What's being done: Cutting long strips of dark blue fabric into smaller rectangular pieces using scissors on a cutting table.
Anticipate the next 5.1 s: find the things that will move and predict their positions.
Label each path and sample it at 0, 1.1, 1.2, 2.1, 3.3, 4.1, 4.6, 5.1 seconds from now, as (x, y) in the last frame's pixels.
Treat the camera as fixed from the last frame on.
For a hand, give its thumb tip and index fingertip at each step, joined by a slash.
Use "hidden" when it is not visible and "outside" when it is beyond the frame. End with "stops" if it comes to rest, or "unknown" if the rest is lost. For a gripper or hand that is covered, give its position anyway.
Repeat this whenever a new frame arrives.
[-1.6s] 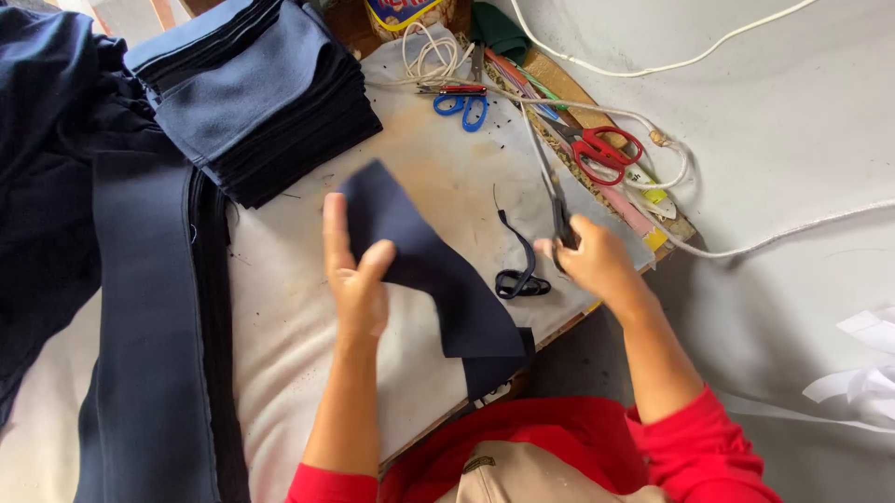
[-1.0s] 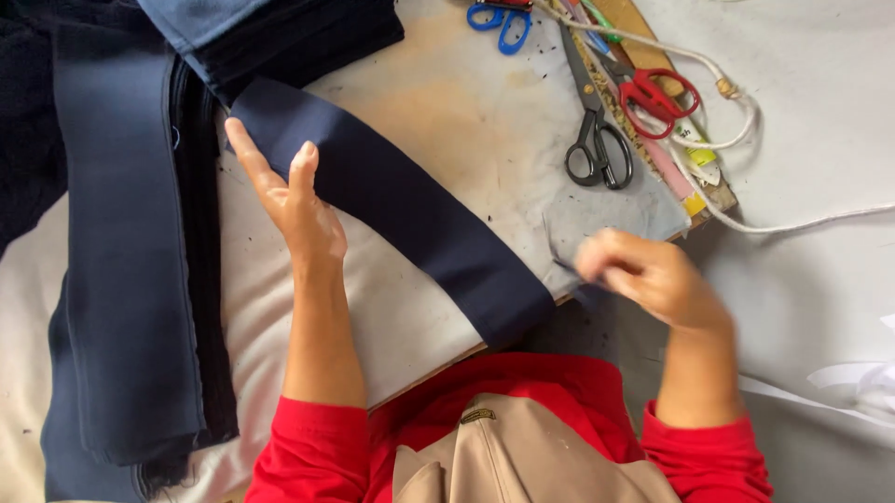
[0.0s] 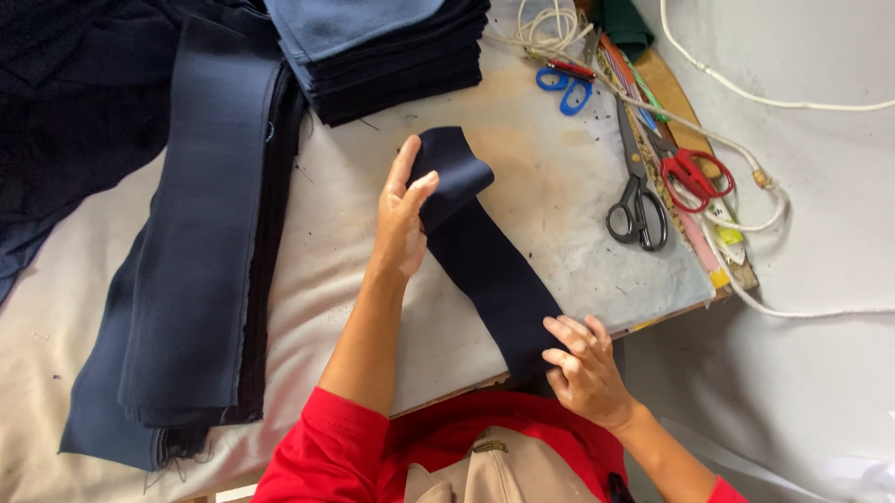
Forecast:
dark blue fabric strip: (482, 258) (474, 224) (472, 226) (472, 228) (477, 228) (480, 229) (407, 195) (404, 197)
left hand: (434, 178)/(417, 138) (454, 184)/(439, 130) (456, 187)/(428, 136) (448, 169)/(453, 149) (439, 185)/(441, 170) (471, 173)/(472, 165) (329, 155)/(331, 159) (331, 150)/(332, 158)
right hand: (562, 357)/(548, 358) (475, 156)/(471, 150) (472, 161)/(473, 155) (469, 158)/(477, 158) (498, 161)/(500, 152) (495, 164)/(492, 157) (464, 193)/(460, 182) (466, 204)/(461, 195)

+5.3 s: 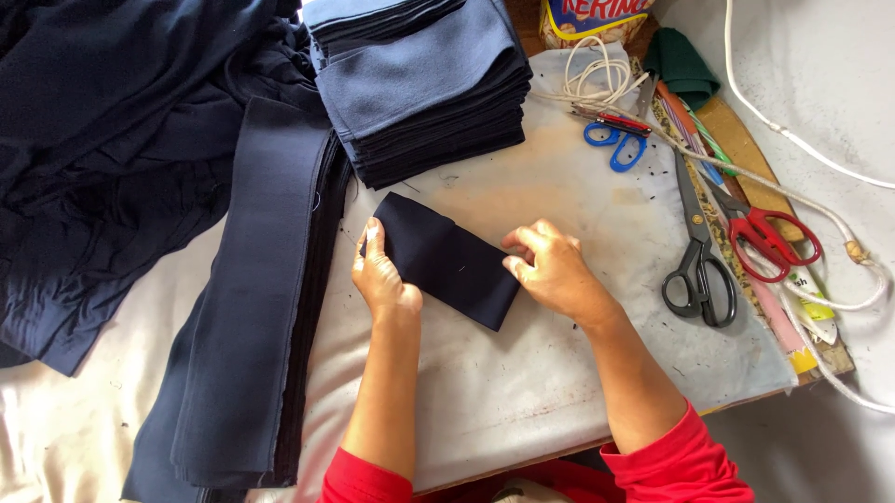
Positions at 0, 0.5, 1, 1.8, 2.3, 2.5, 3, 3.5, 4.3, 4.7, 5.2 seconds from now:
black tailor scissors: (698, 242) (698, 242) (698, 242) (698, 242) (698, 242) (698, 242) (698, 248) (655, 384) (613, 421) (613, 423) (622, 429)
dark blue fabric strip: (445, 261) (445, 262) (453, 260) (439, 258) (480, 292) (488, 295) (485, 299) (493, 307) (518, 321) stops
left hand: (374, 219)/(375, 223) (373, 217)/(374, 222) (376, 222)/(374, 226) (509, 254)/(526, 231) (561, 348)/(559, 318) (564, 348)/(558, 324) (568, 344)/(568, 323) (575, 357)/(579, 345) (574, 381)/(583, 371) (574, 383)/(580, 372) (587, 384)/(584, 372)
right hand: (509, 265)/(502, 249) (508, 278)/(495, 261) (520, 270)/(514, 238) (526, 280)/(536, 252) (575, 338)/(568, 329) (626, 310)/(621, 306) (690, 301)/(715, 290) (647, 442)/(671, 462) (583, 496)/(640, 469) (585, 497)/(644, 483) (607, 475)/outside

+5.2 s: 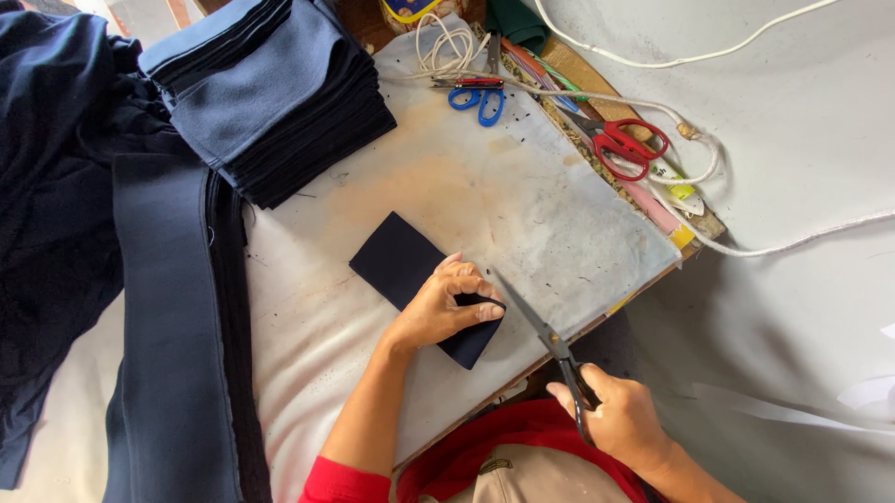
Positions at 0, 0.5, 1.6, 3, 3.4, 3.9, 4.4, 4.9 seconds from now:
black tailor scissors: (558, 347) (580, 217) (552, 217) stops
dark blue fabric strip: (414, 278) (412, 275) (400, 86) (255, 83) stops
dark blue fabric strip: (168, 333) (168, 333) (168, 333) (168, 333) (168, 333) (168, 333) (150, 321) (151, 289)
left hand: (500, 313)/(499, 305) (488, 296)/(489, 288) (400, 226)/(382, 205) (459, 223)/(432, 199) (476, 224)/(447, 194) (477, 225)/(449, 196) (474, 229)/(450, 198) (445, 220)/(431, 195)
right hand: (553, 389)/(595, 401) (592, 265)/(610, 246) (363, 46)/(365, 40) (217, 409)/(198, 414) (212, 459)/(203, 474) (209, 484)/(207, 497) (214, 433)/(212, 440) (218, 346)/(194, 332)

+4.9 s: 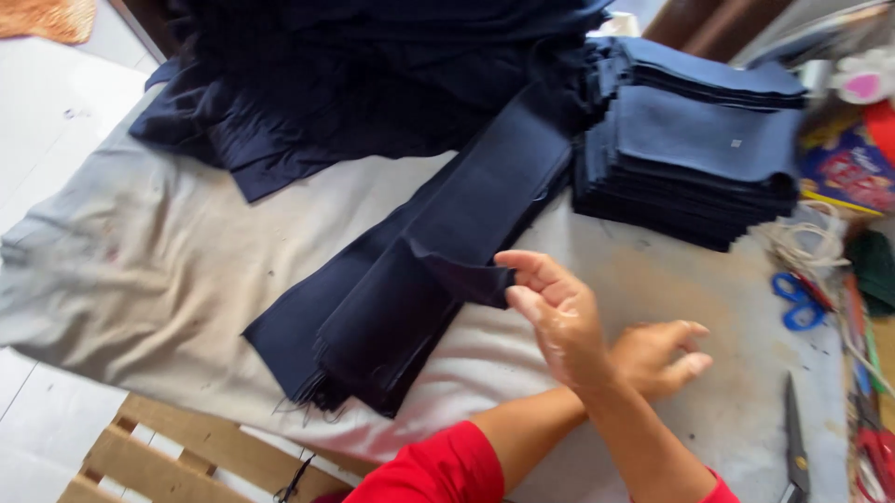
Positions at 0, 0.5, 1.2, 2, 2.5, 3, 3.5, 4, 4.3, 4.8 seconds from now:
black tailor scissors: (797, 464) (797, 464) (797, 464) (813, 496) (792, 487) outside outside stops
dark blue fabric strip: (496, 196) outside (821, 330) (757, 273) (765, 338) (779, 328) (793, 342) (764, 329) (758, 329) (773, 369)
left hand: (705, 363)/(707, 331) (614, 263)/(672, 274) (664, 313)/(657, 295) (722, 272)/(721, 269) (697, 401)/(675, 399) (684, 390)/(660, 337) (667, 389)/(683, 393) (692, 343)/(663, 335) (677, 358)/(667, 352) (686, 409)/(661, 388)
right hand: (517, 290)/(507, 260) outside outside outside outside outside outside outside outside outside

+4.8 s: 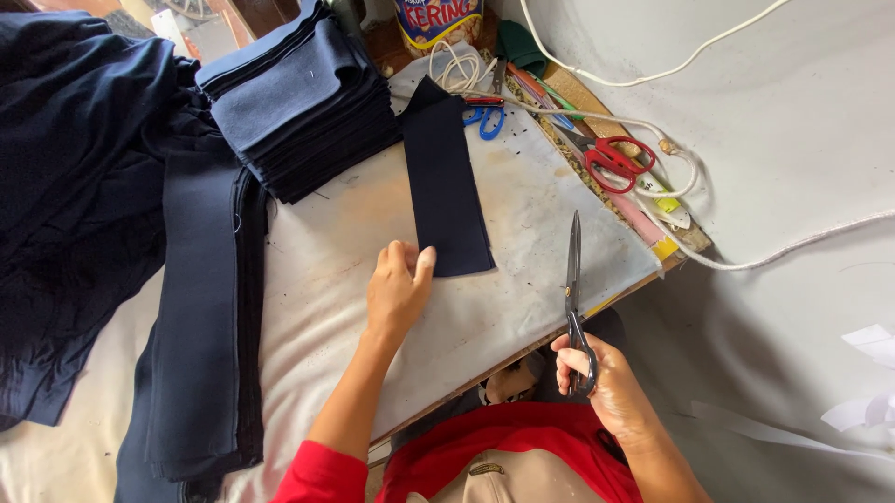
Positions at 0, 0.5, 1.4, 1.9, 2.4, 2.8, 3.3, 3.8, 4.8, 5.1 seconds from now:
black tailor scissors: (572, 303) (569, 332) (510, 340) (510, 334) (512, 336) (512, 334) (514, 321) (514, 318) (520, 331) (520, 331)
dark blue fabric strip: (445, 184) (451, 180) (435, 186) (445, 185) (444, 184) (443, 185) (445, 186) (448, 189) (457, 205) (457, 205)
left hand: (430, 258)/(419, 258) (473, 277)/(445, 239) (462, 271)/(471, 257) (465, 275)/(469, 244) (465, 274)/(464, 239) (464, 273)/(463, 238) (467, 279)/(465, 237) (468, 281)/(468, 240) (472, 303)/(477, 249) (470, 303)/(477, 249)
right hand: (563, 355)/(555, 352) (563, 381)/(562, 395) (523, 384)/(505, 397) (521, 376)/(504, 392) (516, 375)/(512, 401) (506, 376)/(515, 404) (521, 361)/(510, 384) (519, 353)/(514, 380) (522, 356)/(515, 384) (515, 358)/(516, 386)

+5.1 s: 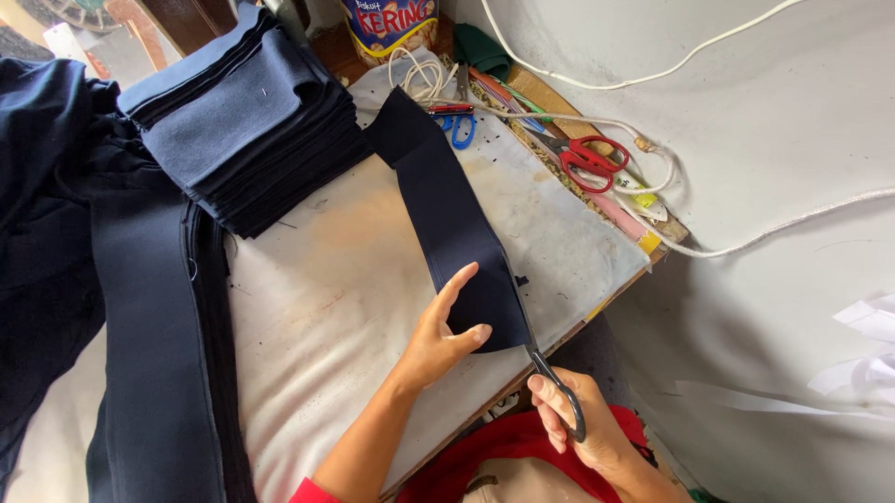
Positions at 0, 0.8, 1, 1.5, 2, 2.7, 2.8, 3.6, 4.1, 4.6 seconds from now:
dark blue fabric strip: (452, 224) (453, 229) (452, 230) (453, 230) (444, 242) (451, 252) (451, 251) (448, 253) (454, 256) (455, 254)
right hand: (530, 377)/(534, 405) (535, 367)/(528, 391) (536, 369)/(528, 392) (528, 364)/(531, 393) (536, 398)/(547, 425) (537, 383)/(524, 406) (536, 380)/(522, 404) (517, 385)/(524, 412) (540, 373)/(511, 402) (531, 371)/(524, 404)

